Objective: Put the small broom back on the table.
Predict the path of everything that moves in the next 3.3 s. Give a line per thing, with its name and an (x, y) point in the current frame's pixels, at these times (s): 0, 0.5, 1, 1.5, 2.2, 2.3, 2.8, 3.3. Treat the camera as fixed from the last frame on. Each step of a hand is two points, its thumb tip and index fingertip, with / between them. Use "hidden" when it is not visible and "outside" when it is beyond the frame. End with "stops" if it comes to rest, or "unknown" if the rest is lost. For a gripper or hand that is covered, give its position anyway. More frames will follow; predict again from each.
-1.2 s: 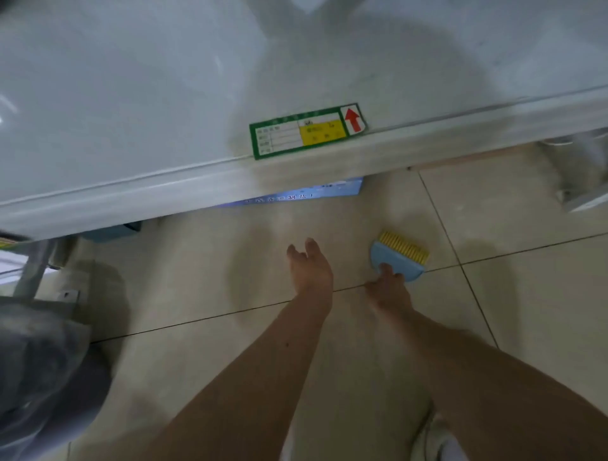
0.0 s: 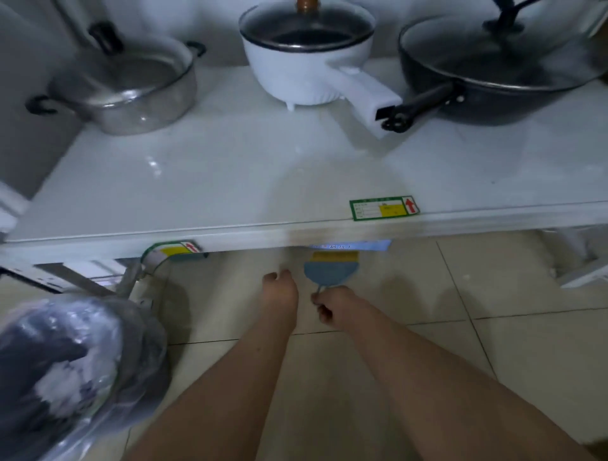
small blue broom with yellow bristles: (332, 269) (138, 302) outside hidden outside outside outside outside
left hand: (285, 274)/(282, 281) (84, 307)/(104, 304) outside unknown
right hand: (310, 304)/(317, 303) (138, 361)/(125, 356) outside outside outside outside outside outside

